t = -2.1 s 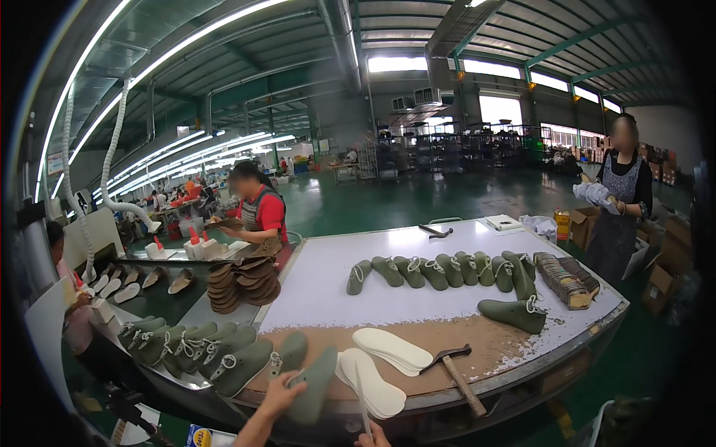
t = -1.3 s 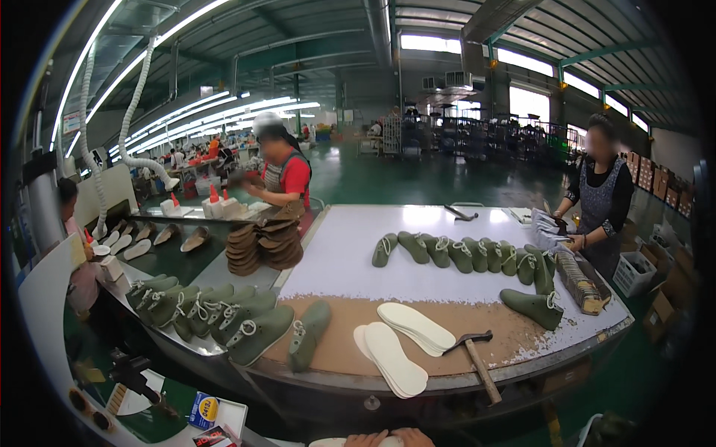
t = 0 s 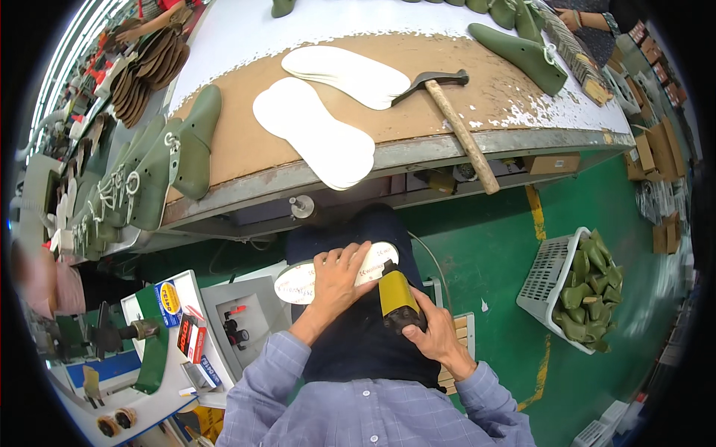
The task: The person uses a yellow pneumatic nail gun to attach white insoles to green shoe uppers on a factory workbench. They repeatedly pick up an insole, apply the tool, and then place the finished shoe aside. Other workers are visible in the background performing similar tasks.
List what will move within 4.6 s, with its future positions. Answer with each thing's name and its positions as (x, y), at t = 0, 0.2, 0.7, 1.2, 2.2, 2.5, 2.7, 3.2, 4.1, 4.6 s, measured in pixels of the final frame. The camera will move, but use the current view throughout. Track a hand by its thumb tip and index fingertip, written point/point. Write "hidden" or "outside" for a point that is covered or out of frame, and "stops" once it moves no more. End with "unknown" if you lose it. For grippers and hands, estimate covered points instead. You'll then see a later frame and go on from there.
yellow pneumatic nail gun: (398, 299) (387, 299) (327, 316) (310, 318) (331, 332) stops
green shoe last: hidden hidden hidden hidden (282, 185) (226, 138) (232, 137) (219, 126) (213, 114) (213, 114)
white insole: (319, 132) (319, 132) (319, 132) (319, 132) (319, 132) (319, 132) (312, 118) (304, 104) (459, 67) (461, 72)
green shoe last: (283, 7) (283, 7) (283, 7) (283, 7) (283, 7) (283, 7) (283, 7) (283, 7) (283, 7) outside
left hand: (372, 280)/(366, 243) (372, 280)/(366, 243) (323, 303)/(299, 261) (325, 298)/(302, 260) (281, 264)/(219, 203) (247, 179)/(204, 162) (222, 173)/(192, 171) (200, 166)/(170, 159) (281, 27)/(257, 19) outside
right hand: (397, 327)/(411, 285) (388, 324)/(402, 292) (346, 341)/(356, 303) (336, 340)/(340, 299) (293, 245)/(310, 171) (291, 178)/(291, 143) (334, 164)/(337, 136) (330, 146)/(337, 119) (472, 104)/(480, 86) (473, 118)/(481, 92)

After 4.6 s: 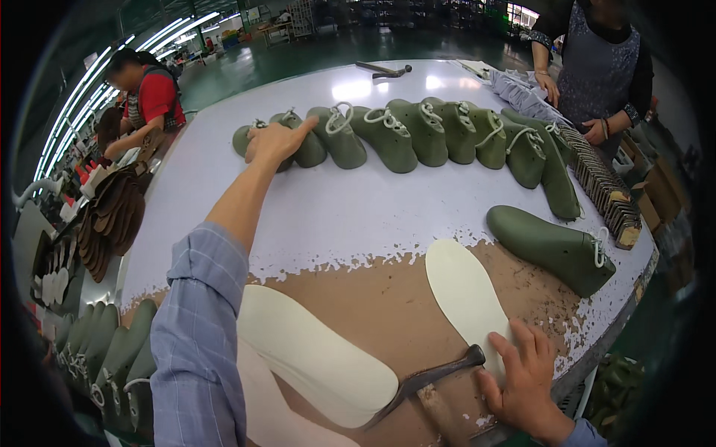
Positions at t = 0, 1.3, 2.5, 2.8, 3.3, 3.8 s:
white insole: (472, 307) (557, 247) outside outside outside outside
green shoe last: (255, 143) (258, 252) hidden hidden hidden outside
green shoe last: (302, 141) (391, 289) stops
green shoe last: (116, 392) (116, 392) (116, 392) (116, 392) (116, 392) (128, 379)
left hand: (306, 126)/(272, 135) (237, 263)/(247, 259) outside outside outside (134, 395)/(129, 374)
right hand: (482, 376)/(497, 340) (536, 317)/(543, 300) outside outside outside outside

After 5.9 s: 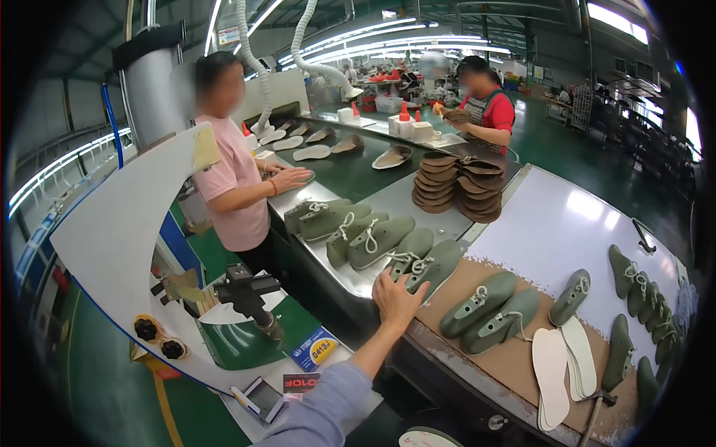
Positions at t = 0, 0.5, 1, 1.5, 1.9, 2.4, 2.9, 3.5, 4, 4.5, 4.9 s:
green shoe last: (502, 321) (502, 321) (502, 321) (502, 321) (505, 318) (448, 270) (392, 242) (402, 243) stops
white insole: (431, 439) (428, 438) (431, 439) outside outside outside outside outside stops
green shoe last: (478, 304) (478, 304) (478, 304) (478, 304) (489, 292) (430, 249) (381, 215) (385, 227) stops
green shoe last: (435, 267) (427, 268) (427, 269) (445, 265) (508, 302) (508, 302) hidden hidden hidden hidden hidden
green shoe last: (409, 254) (401, 255) (401, 256) (421, 255) (469, 287) (469, 287) hidden hidden hidden hidden hidden
left hand: (426, 284)/(407, 276) (425, 287)/(406, 277) (425, 287)/(407, 277) (411, 271)/(387, 269) (486, 331)/(475, 304) (435, 280)/(415, 261) (380, 247)/(360, 226) outside/(479, 446) outside/(481, 446) outside outside

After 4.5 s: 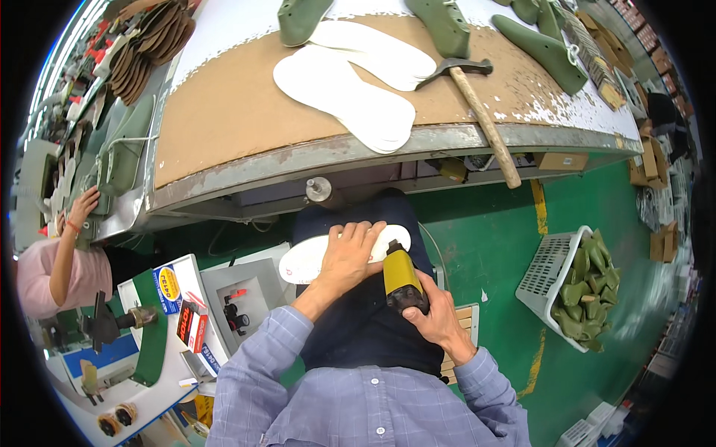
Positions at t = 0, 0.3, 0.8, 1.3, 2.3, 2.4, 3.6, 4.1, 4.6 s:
yellow pneumatic nail gun: (402, 279) (378, 284) (326, 291) (334, 292) (364, 306) (359, 308) (365, 300) stops
green shoe last: (302, 18) (302, 18) (302, 18) (302, 18) (302, 18) (302, 18) (179, 109) (164, 135) (164, 135)
white insole: (345, 98) (345, 98) (345, 98) (345, 98) (345, 98) (345, 98) (345, 98) (318, 91) (327, 88)
left hand: (380, 264)/(382, 222) (365, 262)/(367, 222) (326, 278)/(302, 236) (329, 278)/(304, 235) (156, 180)/(142, 185) (152, 179)/(139, 186) (165, 143)/(155, 135) (287, 171)/(269, 143) (339, 113)/(313, 83)
right hand: (397, 312)/(413, 267) (380, 312)/(392, 278) (334, 318)/(345, 279) (347, 324)/(352, 286) (378, 312)/(379, 284) (377, 307)/(379, 281) (438, 124)/(450, 100) (348, 126)/(355, 101) (367, 102)/(367, 83)

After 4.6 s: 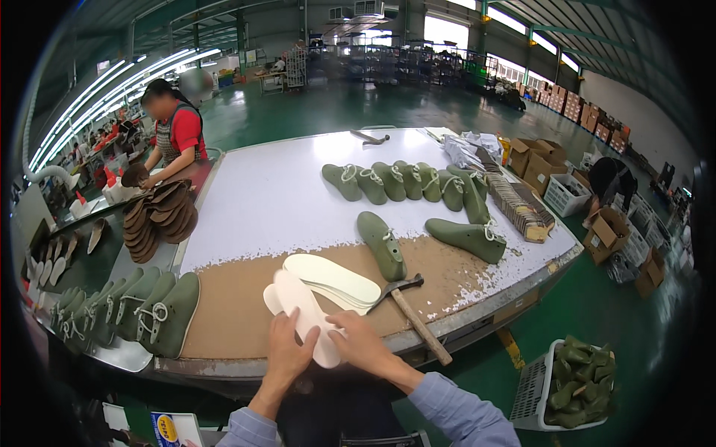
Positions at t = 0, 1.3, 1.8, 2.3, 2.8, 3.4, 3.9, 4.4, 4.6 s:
green shoe last: (390, 181) (386, 181) (353, 196) (301, 227) (296, 234) (240, 373) (285, 431) hidden hidden
green shoe last: (411, 180) (400, 170) (370, 183) (321, 208) (315, 221) stops
white insole: (307, 317) (300, 309) (302, 315) (304, 312) (262, 309) (229, 341) (272, 402) (305, 428) (319, 425)
left hand: (315, 333)/(296, 309) (304, 354)/(299, 320) (310, 351)/(303, 321) (305, 341)/(295, 311) (253, 316)/(246, 302) (202, 362)/(236, 351) (260, 440)/(275, 419) (348, 430)/(330, 399) (355, 429)/(339, 401)
right hand: (334, 327)/(333, 313) (382, 177)/(401, 167) (368, 198)/(381, 201) (309, 240)/(326, 245) (300, 238)/(310, 241) (280, 398)/(281, 366) outside/(302, 424) (348, 428)/(332, 407) (371, 437)/(370, 416)

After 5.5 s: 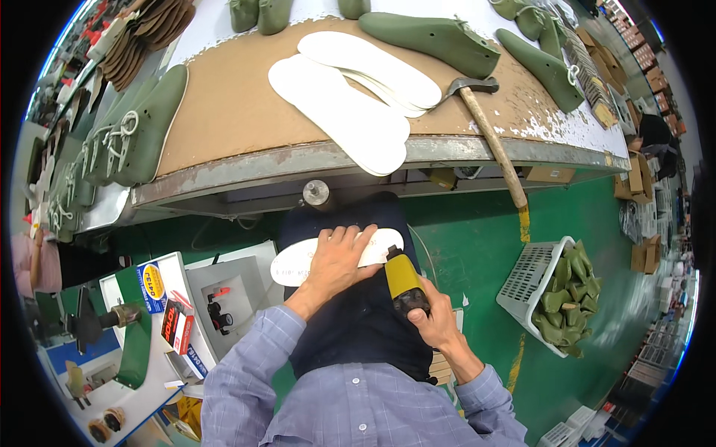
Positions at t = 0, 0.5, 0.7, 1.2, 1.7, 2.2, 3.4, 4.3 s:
yellow pneumatic nail gun: (404, 282) (369, 285) (347, 284) (308, 297) (351, 311) stops
green shoe last: (432, 41) (432, 41) (432, 41) (432, 41) (432, 41) (432, 41) (329, 76) (294, 241)
green shoe last: hidden hidden hidden hidden hidden (185, 154) (160, 144) (160, 144)
white insole: hidden hidden hidden hidden hidden (356, 56) (356, 56) (249, 222)
left hand: (375, 267)/(373, 227) (357, 266)/(356, 228) (317, 284)/(304, 246) (312, 285)/(293, 247) (351, 263)/(345, 219) (162, 199)/(131, 189) (317, 43)/(342, 59) (259, 267)/(286, 230)
right hand: (406, 314)/(413, 273) (372, 309)/(381, 280) (352, 308)/(361, 279) (316, 322)/(329, 284) (359, 334)/(369, 294) (369, 306)/(374, 287) (399, 98)/(400, 61) (321, 283)/(308, 224)

